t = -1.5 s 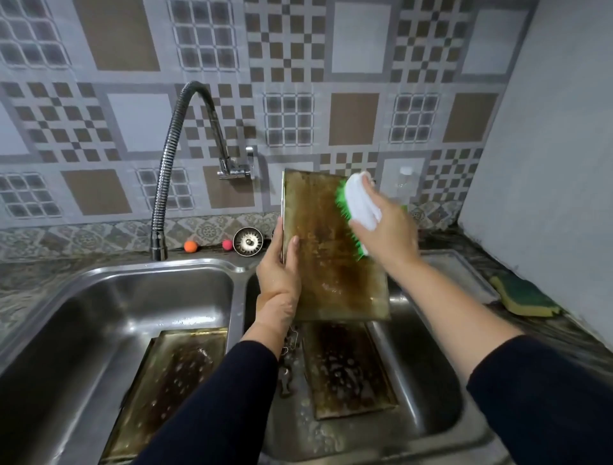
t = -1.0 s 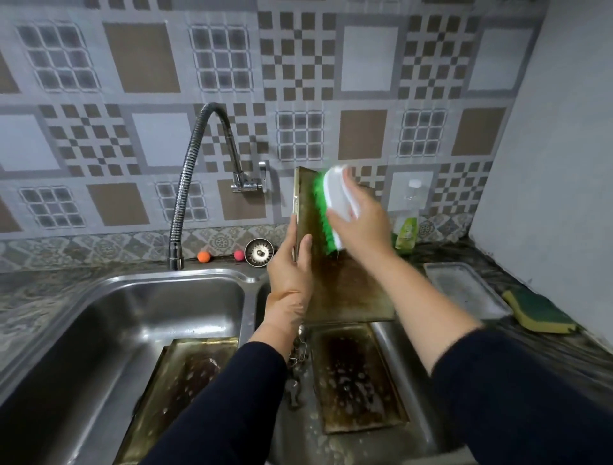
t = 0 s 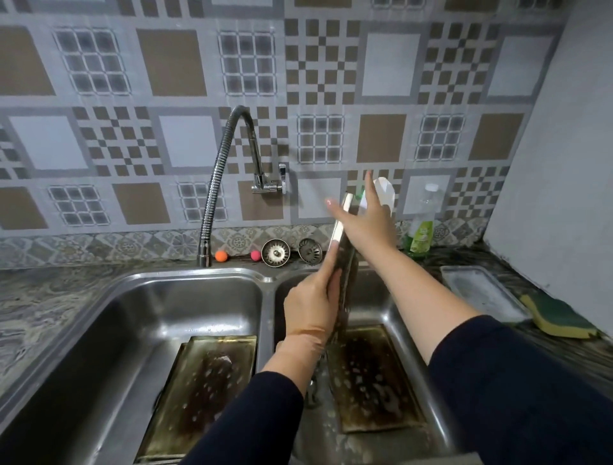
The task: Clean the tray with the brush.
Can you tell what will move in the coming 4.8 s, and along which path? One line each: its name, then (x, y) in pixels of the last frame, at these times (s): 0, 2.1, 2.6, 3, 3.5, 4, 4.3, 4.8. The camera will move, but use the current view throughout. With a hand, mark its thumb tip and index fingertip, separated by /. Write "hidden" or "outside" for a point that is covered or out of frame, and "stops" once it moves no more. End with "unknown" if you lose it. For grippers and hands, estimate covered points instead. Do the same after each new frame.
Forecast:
white scrub brush with green bristles: (380, 196) (360, 337) (480, 277) (476, 291) (453, 263) (380, 314) (370, 316) (362, 303)
stained metal baking tray: (345, 264) (191, 398) stops
stained metal baking tray: (374, 378) (374, 378) (374, 378) (374, 378) (371, 369) (361, 349) (341, 302) (337, 292)
left hand: (336, 270)/(334, 236) (249, 321)/(256, 315) unknown
right hand: (332, 199)/(369, 171) (353, 345)/(349, 300) (470, 279)/(467, 245) (462, 295)/(462, 265) (445, 270)/(443, 235) (377, 317)/(375, 280) (367, 326)/(370, 286) (357, 307)/(364, 267)

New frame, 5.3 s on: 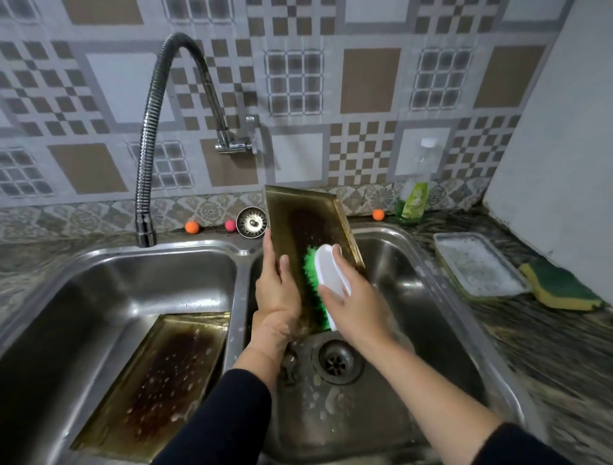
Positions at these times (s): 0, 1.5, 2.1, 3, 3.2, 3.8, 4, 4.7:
white scrub brush with green bristles: (326, 281) (328, 191) (368, 173) (359, 158) (313, 231) (380, 158) (375, 154) (321, 232)
stained metal baking tray: (308, 254) (315, 272) (330, 270) (368, 236) (334, 207) (337, 256) (329, 251) (205, 334)
left hand: (283, 256)/(267, 227) (293, 289)/(283, 228) (286, 265)/(267, 235) (326, 229)/(312, 194) (284, 217)/(273, 189) (330, 269)/(325, 226) (311, 261)/(295, 223) (156, 331)/(146, 306)
right hand: (318, 284)/(334, 241) (274, 201)/(323, 155) (370, 193)/(396, 165) (351, 158)/(380, 104) (304, 240)/(319, 182) (330, 173)/(364, 131) (347, 170)/(363, 139) (299, 232)/(331, 188)

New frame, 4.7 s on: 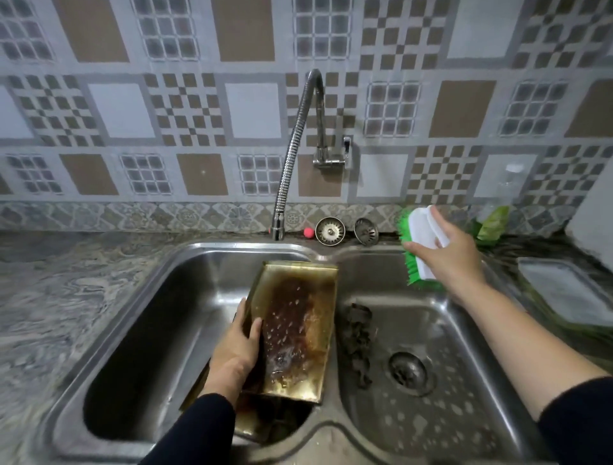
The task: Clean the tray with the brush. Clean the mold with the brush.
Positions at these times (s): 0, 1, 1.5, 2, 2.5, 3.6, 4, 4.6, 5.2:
white scrub brush with green bristles: (421, 243) (416, 318) (569, 273) (570, 287) (454, 300) (460, 297) (436, 298) (414, 293) (421, 313)
stained metal baking tray: (290, 328) (227, 360) stops
small metal cookie mold: hidden hidden hidden (367, 340) (447, 322) (451, 298) (401, 285) (274, 307) hidden
left hand: (260, 316)/(250, 294) (298, 297)/(290, 289) (373, 356)/(352, 342) (376, 363)/(354, 347) (437, 324)/(429, 309) (431, 299)/(428, 290) (393, 285)/(378, 280) (277, 323)/(275, 306) (272, 330)/(271, 316)
right hand: (402, 240)/(432, 204) (417, 335)/(407, 283) (560, 275)/(554, 235) (560, 289)/(552, 255) (456, 313)/(443, 265) (458, 311)/(444, 262) (432, 311)/(426, 261) (410, 310)/(405, 262) (418, 330)/(409, 284)

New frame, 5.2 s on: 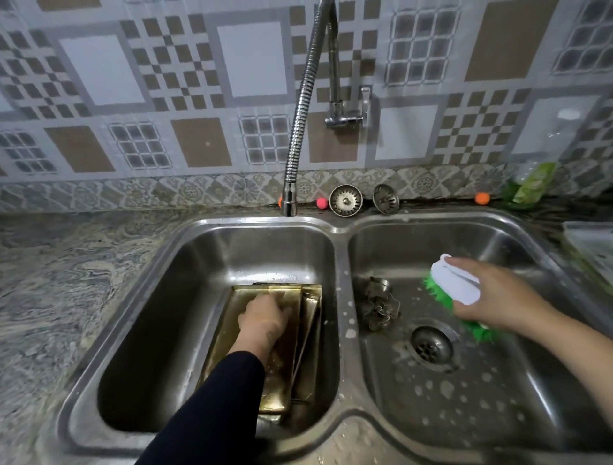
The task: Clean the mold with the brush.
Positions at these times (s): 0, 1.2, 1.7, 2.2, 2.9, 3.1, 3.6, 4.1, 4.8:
white scrub brush with green bristles: (456, 290) outside (565, 244) (477, 269) (480, 271) (478, 269) (476, 271) (484, 268) (458, 272)
small metal cookie mold: hidden (398, 297) (407, 282) (425, 275) (436, 261) (440, 260) (449, 265) (439, 253) (384, 258)
left hand: (289, 309)/(286, 295) (419, 306)/(397, 280) (428, 290)/(414, 273) (445, 280)/(431, 263) (438, 245)/(441, 251) (433, 257)/(443, 252) (451, 262)/(457, 264) (434, 241)/(444, 256) (403, 262)/(392, 251)
right hand: (452, 310)/(441, 257) outside (558, 254)/(543, 208) (476, 275)/(464, 229) (477, 285)/(467, 229) (474, 283)/(461, 230) (471, 280)/(470, 228) (474, 277)/(480, 225) (457, 290)/(443, 239)

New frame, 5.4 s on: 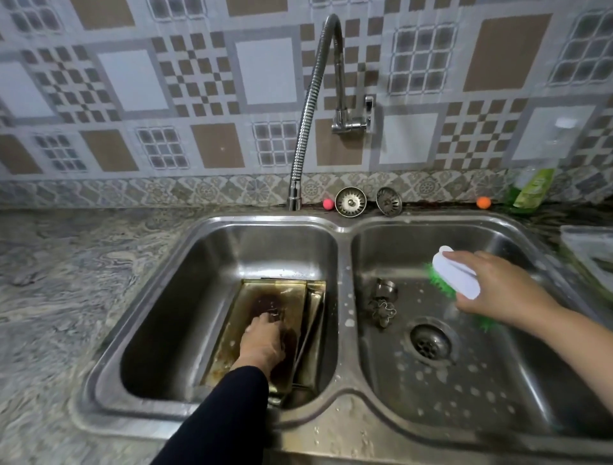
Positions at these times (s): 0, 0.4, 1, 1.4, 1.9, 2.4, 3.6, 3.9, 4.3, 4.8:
white scrub brush with green bristles: (456, 278) (493, 290) outside (605, 252) (505, 260) (463, 266) (447, 284) (438, 274) (452, 280) (474, 294)
small metal cookie mold: (273, 317) (268, 339) stops
small metal cookie mold: (384, 310) (384, 310) (384, 308) (383, 307) (429, 280) (431, 280) (415, 277) (345, 258) (288, 301) (287, 305)
left hand: (284, 346)/(286, 325) (331, 281)/(331, 268) (405, 320)/(392, 292) (391, 318)/(380, 309) (449, 283)/(432, 273) (435, 274)/(442, 279) (421, 270)/(428, 264) (354, 260)/(356, 248) (292, 320)/(297, 303) (323, 282)/(325, 267)
right hand: (456, 299)/(443, 252) (499, 305)/(469, 256) (607, 249)/outside (593, 263)/(601, 226) (502, 275)/(494, 230) (460, 277)/(457, 234) (440, 297)/(436, 251) (436, 292)/(431, 245) (447, 299)/(442, 254) (474, 314)/(457, 263)

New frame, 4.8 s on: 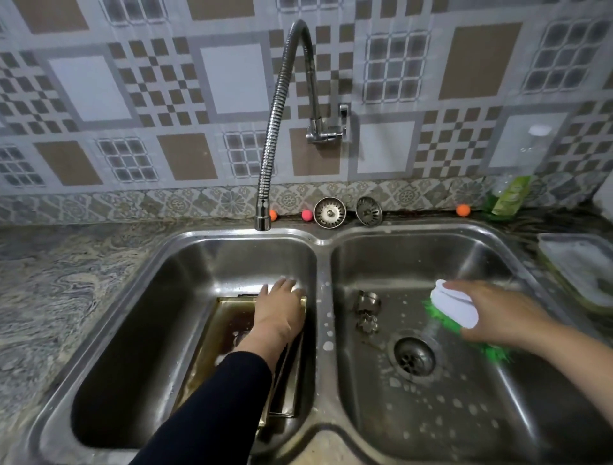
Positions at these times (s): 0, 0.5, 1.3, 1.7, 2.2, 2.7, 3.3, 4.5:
white scrub brush with green bristles: (456, 311) outside (561, 234) (449, 288) (438, 290) (451, 295) (460, 302) (425, 318)
small metal cookie mold: (368, 324) (378, 318) (394, 307) (413, 303) (395, 297) (407, 285) (424, 290) hidden
left hand: (301, 300)/(303, 283) (383, 321)/(379, 302) (408, 309)/(399, 303) (429, 310)/(426, 293) (412, 299)/(410, 283) (412, 278)/(416, 268) (425, 284)/(431, 274) (266, 361)/(265, 335)
right hand: (456, 333)/(438, 278) (598, 254)/(599, 216) (553, 250)/(553, 205) (446, 302)/(439, 258) (434, 307)/(428, 259) (444, 309)/(444, 261) (458, 317)/(447, 265) (419, 340)/(412, 290)

